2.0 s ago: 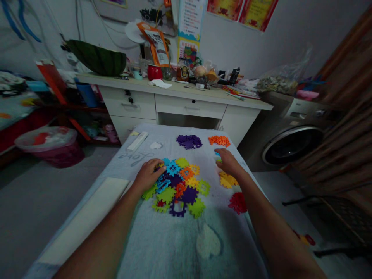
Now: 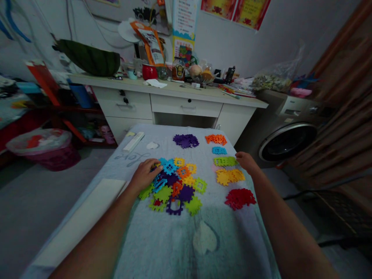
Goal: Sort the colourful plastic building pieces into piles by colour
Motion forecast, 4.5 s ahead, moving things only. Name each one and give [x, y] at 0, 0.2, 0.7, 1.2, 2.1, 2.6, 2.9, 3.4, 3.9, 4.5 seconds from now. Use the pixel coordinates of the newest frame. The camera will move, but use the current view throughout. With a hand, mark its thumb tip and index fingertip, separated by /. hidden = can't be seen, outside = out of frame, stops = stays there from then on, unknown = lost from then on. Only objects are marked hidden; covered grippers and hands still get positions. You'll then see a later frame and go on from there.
yellow frame piece: [179, 162] [179, 162] [179, 161] [187, 154] [219, 168] hidden hidden hidden hidden hidden
yellow frame piece: [191, 168] [191, 168] [191, 168] [191, 168] [191, 168] [191, 168] [193, 169] [232, 170] [232, 174] [237, 175]
right hand: [239, 160]/[234, 157] [232, 155]/[229, 151] [178, 167]/[178, 158] [187, 155]/[184, 156] [216, 167]/[214, 166] [196, 174]/[191, 167] [197, 174]/[193, 168] [240, 174]/[233, 167] [238, 174]/[229, 166] [202, 192]/[196, 178]

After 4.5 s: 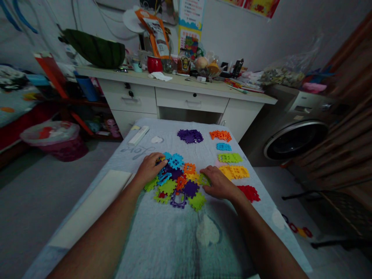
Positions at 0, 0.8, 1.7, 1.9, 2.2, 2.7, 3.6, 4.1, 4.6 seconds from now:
green frame piece: [204, 179] [233, 151] [235, 158] [236, 158] [235, 158] [236, 157] [236, 157] hidden hidden
orange frame piece: [189, 168] [189, 168] [189, 168] [189, 168] [189, 168] [189, 168] [206, 148] [212, 140] [217, 133]
right hand: [205, 186]/[199, 173] [233, 152]/[233, 147] [241, 157]/[240, 156] [240, 161]/[241, 157] [241, 158]/[241, 155] [197, 172]/[194, 165] [208, 149]/[205, 145] unknown

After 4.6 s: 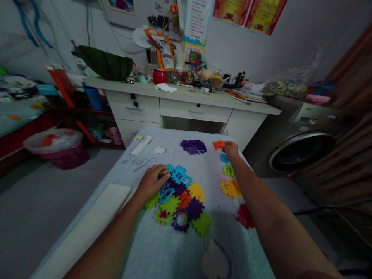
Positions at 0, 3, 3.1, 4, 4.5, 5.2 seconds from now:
blue plastic piece: hidden [180, 171] [180, 171] [183, 168] [187, 165] [198, 164]
right hand: [221, 146]/[221, 144] [237, 153]/[239, 147] unknown

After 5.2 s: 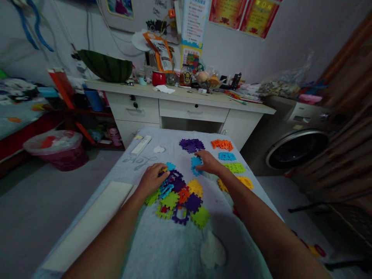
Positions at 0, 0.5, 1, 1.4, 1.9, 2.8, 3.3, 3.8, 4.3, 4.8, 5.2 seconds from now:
blue plastic piece: [196, 162] [222, 155] [224, 156] hidden hidden hidden hidden hidden hidden hidden hidden
blue square frame piece: [196, 170] [196, 170] [196, 170] [218, 154] [231, 156] [231, 158] [231, 158] [231, 158] hidden hidden hidden
yellow cut-out piece: [195, 187] [195, 187] [195, 187] [195, 187] [195, 187] [195, 187] [194, 187] [194, 188] [197, 187] [198, 184] [202, 179]
right hand: [198, 168]/[195, 156] [222, 156]/[221, 149] [195, 176]/[195, 166] [219, 160]/[213, 149] [235, 158]/[229, 153] [202, 193]/[191, 185] [202, 191]/[193, 184] [202, 199]/[192, 188] [203, 197]/[195, 183] [203, 189]/[196, 181] [204, 186]/[202, 174]

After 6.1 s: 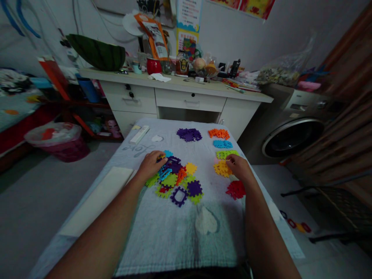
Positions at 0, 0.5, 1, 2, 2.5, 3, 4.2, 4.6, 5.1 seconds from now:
solid yellow square piece: [191, 168] [191, 168] [191, 168] [191, 168] [191, 168] [191, 168] [193, 166] [216, 154] [226, 164]
solid purple square piece: [195, 188] [195, 188] [191, 185] [188, 160] [186, 131] [186, 132] hidden hidden hidden
right hand: [228, 162]/[226, 160] [190, 181]/[191, 169] [190, 199]/[185, 172] [197, 161]/[194, 159] [194, 133]/[192, 130] [194, 139]/[190, 133] [193, 166]/[193, 163] [217, 150]/[214, 149] [229, 159]/[226, 159]

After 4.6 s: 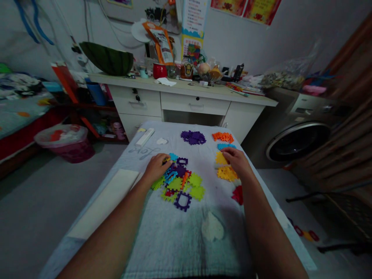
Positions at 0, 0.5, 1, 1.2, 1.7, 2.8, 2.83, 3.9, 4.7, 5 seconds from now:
solid yellow square piece: [221, 158] [232, 168] [227, 171] hidden hidden hidden hidden hidden hidden hidden
solid green square piece: [195, 181] [195, 181] [195, 181] [195, 181] [199, 172] [196, 174] [196, 174] hidden hidden hidden
solid green square piece: [197, 192] [197, 192] [197, 192] [197, 192] [197, 192] [197, 192] [197, 192] [197, 192] [201, 180] [202, 180]
left hand: [172, 161]/[171, 160] [172, 161]/[171, 159] [172, 161]/[171, 159] [172, 161]/[171, 159] [171, 158]/[170, 154] [172, 211]/[173, 171] [173, 214]/[174, 172] [173, 183]/[172, 170] [178, 195]/[174, 171] [176, 184]/[173, 169]
right hand: [222, 154]/[220, 153] [234, 163]/[232, 163] [226, 161]/[224, 160] [203, 176]/[199, 171] [201, 172]/[198, 165] [195, 180]/[196, 171] [195, 180]/[196, 171] [212, 172]/[208, 163] [205, 181]/[202, 172] [205, 188]/[199, 173]

